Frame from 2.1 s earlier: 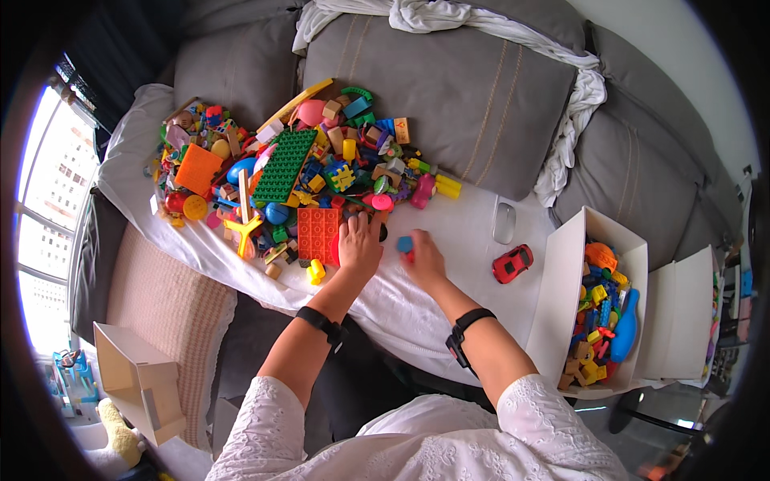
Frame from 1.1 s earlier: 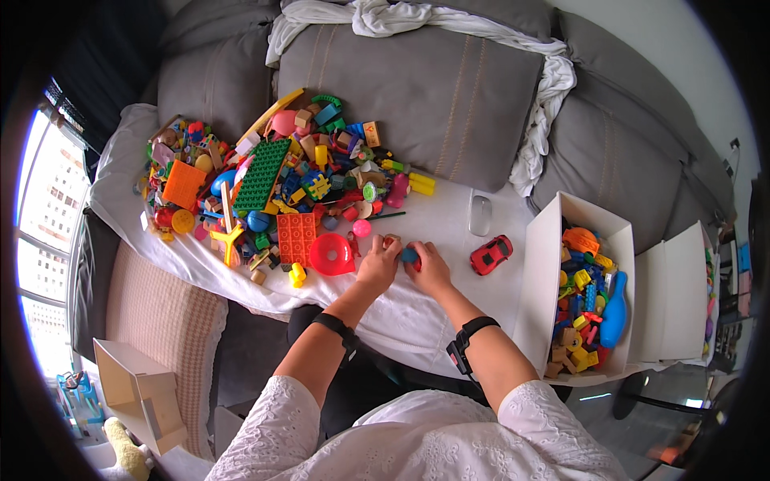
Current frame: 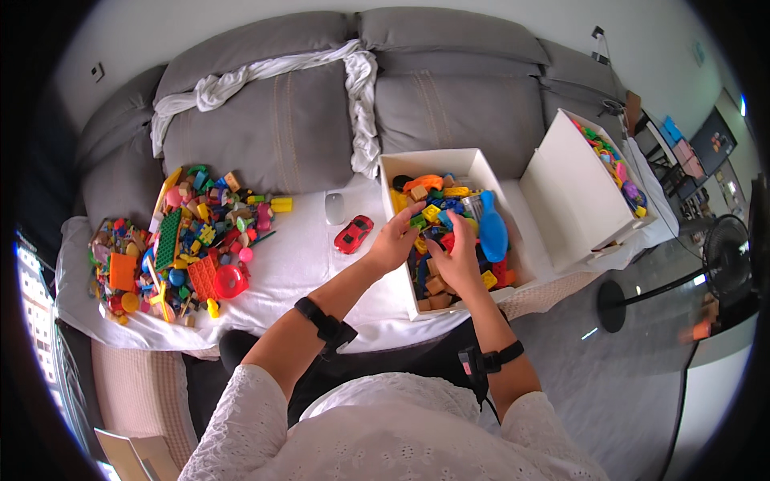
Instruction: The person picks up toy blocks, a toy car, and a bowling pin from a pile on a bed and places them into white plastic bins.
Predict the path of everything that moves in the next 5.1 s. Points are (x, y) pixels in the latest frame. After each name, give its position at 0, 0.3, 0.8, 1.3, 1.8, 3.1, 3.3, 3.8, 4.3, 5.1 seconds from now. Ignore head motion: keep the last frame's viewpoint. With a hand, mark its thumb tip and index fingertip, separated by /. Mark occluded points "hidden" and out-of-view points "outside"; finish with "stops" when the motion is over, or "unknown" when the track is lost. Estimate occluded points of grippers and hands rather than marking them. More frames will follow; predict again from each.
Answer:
orange studded baseplate: (202, 278) (202, 278) (202, 278) (225, 261) (259, 262) (284, 270) stops
red plastic toy bowl: (230, 281) (230, 281) (241, 291) (268, 272) (299, 274) (305, 278) (305, 278) (305, 278) (328, 277) (324, 281)
small yellow toy figure: (213, 308) (213, 308) hidden hidden hidden (280, 295) (295, 273) (426, 216) stops
small pink round toy: (245, 255) (245, 255) hidden hidden hidden (361, 295) (365, 287) (412, 239) hidden hidden
thin green stick: (263, 237) (263, 237) (263, 237) (300, 241) (317, 239) (317, 239) (317, 239) (317, 239) (317, 239) (338, 246)
left hand: (414, 231)/(420, 205) (344, 276)/(340, 252) (267, 307)/(239, 287) (290, 276)/(279, 261) (291, 283)/(275, 263) (297, 293)/(289, 285) (318, 266)/(313, 263) (393, 240)/(390, 219) (310, 301)/(302, 284) (328, 249)/(322, 235)
right hand: (428, 241)/(450, 210) (338, 276)/(334, 244) (273, 297)/(259, 272) (317, 283)/(312, 264) (345, 267)/(340, 259) (345, 264)/(345, 267) (351, 246)/(351, 250) (435, 218)/(436, 206) (348, 277)/(352, 263) (341, 257)/(343, 251)

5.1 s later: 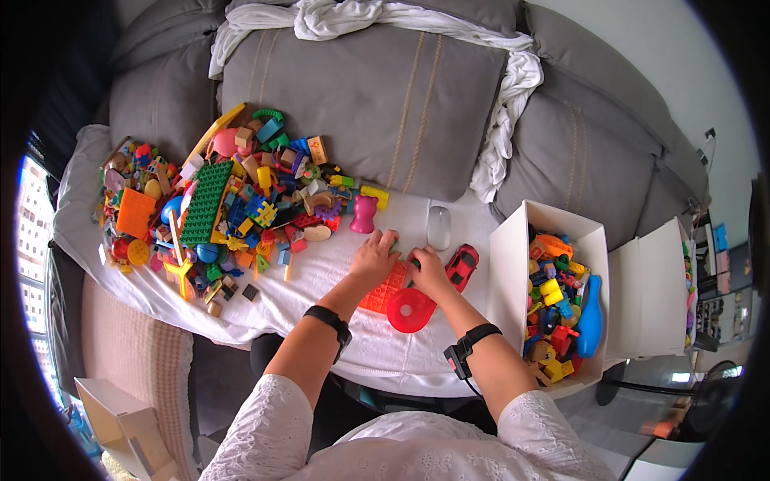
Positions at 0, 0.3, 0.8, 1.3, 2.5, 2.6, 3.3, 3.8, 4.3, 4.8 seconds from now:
magenta plastic toy: (363, 214) (363, 214) (363, 214) (363, 214) (363, 214) (363, 214) (378, 212) (385, 255) (497, 284) (587, 253)
thin green stick: (416, 262) (413, 269) (385, 274) (357, 279) hidden hidden hidden hidden hidden hidden
green plastic toy piece: (392, 247) (361, 260) (345, 266) (328, 272) hidden hidden hidden hidden hidden hidden
red and purple toy: hidden hidden (336, 223) (349, 225) (581, 244) (581, 244) (581, 244) (581, 244) (581, 244) hidden
small purple toy: hidden hidden hidden (347, 224) (347, 224) (347, 224) (351, 219) (356, 262) (448, 284) (556, 270)
left hand: (396, 254)/(395, 236) (369, 260)/(365, 250) (333, 257)/(317, 230) (337, 275)/(327, 258) (476, 278)/(486, 258) (423, 280)/(431, 260) (362, 229)/(356, 208) (369, 264)/(364, 243) (438, 258)/(439, 254) (496, 269)/(495, 237)
right hand: (406, 265)/(410, 259) (408, 270)/(408, 264) (345, 248)/(343, 221) (337, 240)/(350, 229) (512, 275)/(533, 252) (450, 278)/(471, 247) (371, 229)/(379, 195) (380, 268)/(383, 237) (476, 294)/(506, 261) (534, 285)/(547, 262)

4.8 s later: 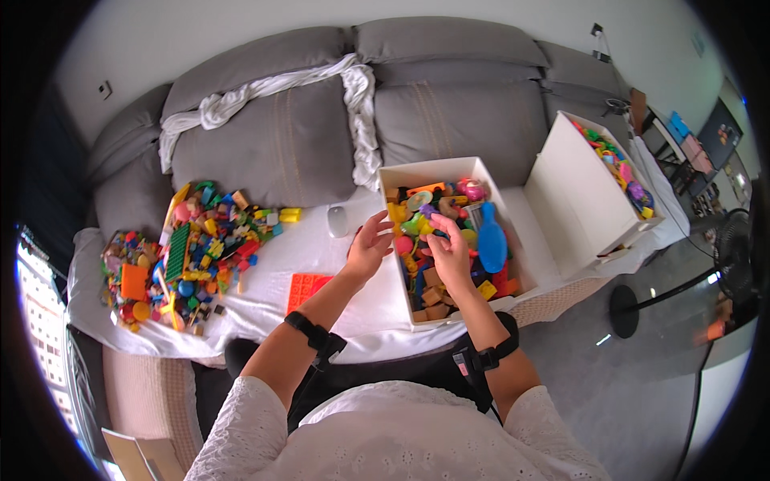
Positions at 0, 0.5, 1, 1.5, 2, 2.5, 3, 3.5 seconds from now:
orange studded baseplate: (308, 292) (314, 296) (312, 295) (363, 225) (410, 185) stops
red plastic toy bowl: (333, 295) (338, 297) (345, 289) (414, 211) (457, 182) stops
blue bowling pin: (491, 240) (491, 240) (491, 240) (491, 240) (491, 240) (491, 240) (489, 223) (481, 227)
left hand: (390, 235)/(385, 212) (324, 301)/(302, 280) (320, 299)/(307, 292) (359, 233)/(359, 219) (419, 242)/(414, 204) (422, 240)/(418, 209) (414, 250)/(409, 217) (407, 249)/(387, 211)
right hand: (426, 234)/(433, 212) (344, 299)/(355, 272) (353, 289)/(358, 288) (418, 224)/(413, 217) (437, 219)/(456, 192) (458, 246)/(468, 217) (480, 247)/(482, 223) (483, 239)/(492, 214)

